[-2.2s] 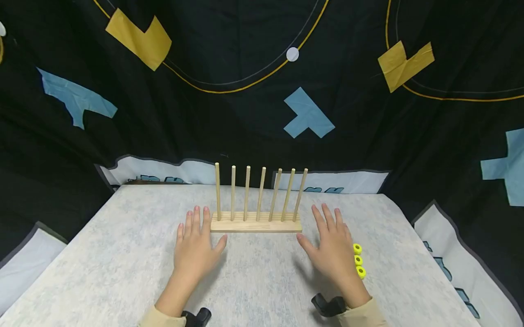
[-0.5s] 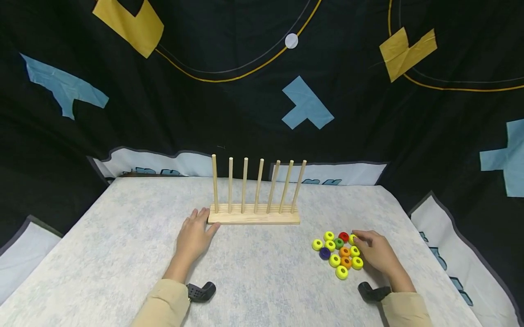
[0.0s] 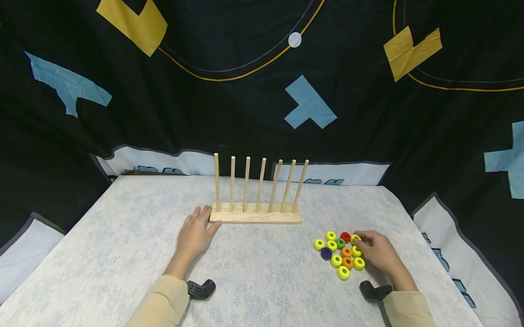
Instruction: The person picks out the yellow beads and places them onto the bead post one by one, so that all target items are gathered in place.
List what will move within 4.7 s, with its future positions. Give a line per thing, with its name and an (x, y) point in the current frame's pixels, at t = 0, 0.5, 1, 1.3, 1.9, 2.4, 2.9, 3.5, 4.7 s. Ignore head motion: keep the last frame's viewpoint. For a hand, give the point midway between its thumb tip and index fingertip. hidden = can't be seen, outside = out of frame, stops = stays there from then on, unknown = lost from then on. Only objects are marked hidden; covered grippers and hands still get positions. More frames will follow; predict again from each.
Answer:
yellow bead: (355, 239) (356, 238) (356, 224) (339, 211) (287, 191) (245, 185) (231, 163) (219, 148) (216, 156)
right hand: (345, 236) (346, 236) (346, 221) (330, 209) (278, 191) (237, 185) (222, 162) (212, 148) (209, 156)

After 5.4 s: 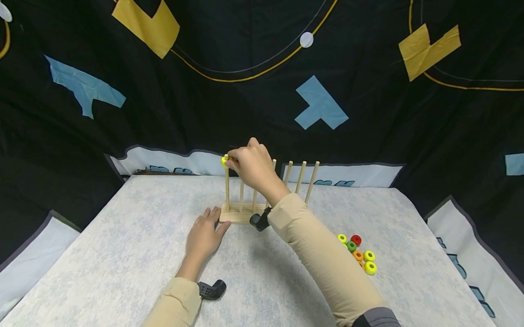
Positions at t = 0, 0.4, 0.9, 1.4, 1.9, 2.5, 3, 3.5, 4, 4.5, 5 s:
yellow bead: (225, 160) (227, 209) stops
yellow bead: (329, 247) (329, 247) (329, 247) (329, 247) (329, 247) (329, 247) (329, 245) (322, 233) (298, 214) (276, 192) (259, 173)
right hand: (221, 161) (227, 156) (266, 154) (315, 185) (325, 221) (318, 242) (318, 244) (311, 232) (289, 215) (268, 195) (251, 175)

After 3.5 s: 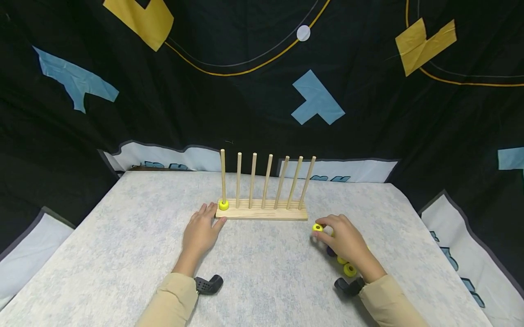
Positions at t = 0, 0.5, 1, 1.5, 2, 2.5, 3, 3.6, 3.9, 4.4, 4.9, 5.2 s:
yellow bead: (318, 228) (295, 209) (274, 188) (256, 169) (242, 152) (226, 146) (222, 147) (223, 151) (222, 152) (222, 153) (225, 201) (225, 201)
right hand: (307, 228) (285, 211) (264, 191) (247, 171) (233, 152) (218, 147) (215, 147) (216, 152) (216, 153) (216, 154) (218, 155) (221, 150)

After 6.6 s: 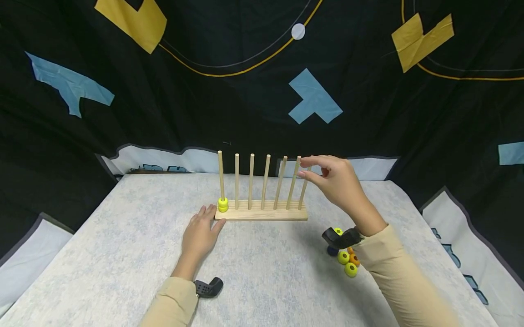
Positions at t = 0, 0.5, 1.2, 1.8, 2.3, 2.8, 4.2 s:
yellow bead: (337, 232) (337, 232) (337, 232) (337, 232) (336, 232) (337, 229) (314, 211)
right hand: (293, 169) (325, 186) (332, 220) (330, 228) (328, 232) (327, 228) (305, 212)

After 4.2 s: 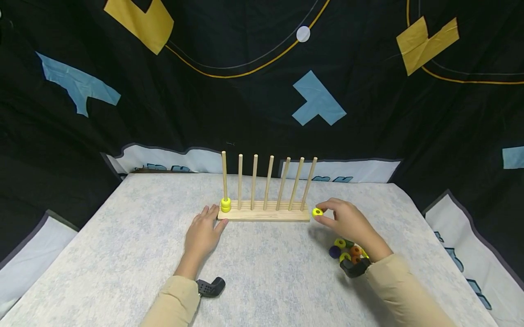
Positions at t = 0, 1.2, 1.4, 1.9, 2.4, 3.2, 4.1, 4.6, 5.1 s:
yellow bead: (318, 213) (268, 185) (261, 176) (242, 159) (227, 149) (224, 154) (226, 197) stops
right hand: (308, 214) (260, 187) (253, 178) (234, 160) (220, 150) (217, 156) (218, 157) (227, 160) (266, 178)

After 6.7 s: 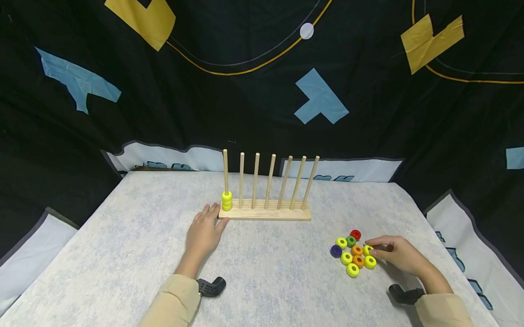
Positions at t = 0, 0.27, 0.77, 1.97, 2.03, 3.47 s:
yellow bead: (368, 250) (370, 247) (369, 243) (313, 208) (307, 206) (234, 156)
right hand: (359, 249) (360, 245) (357, 242) (305, 208) (300, 207) (227, 157)

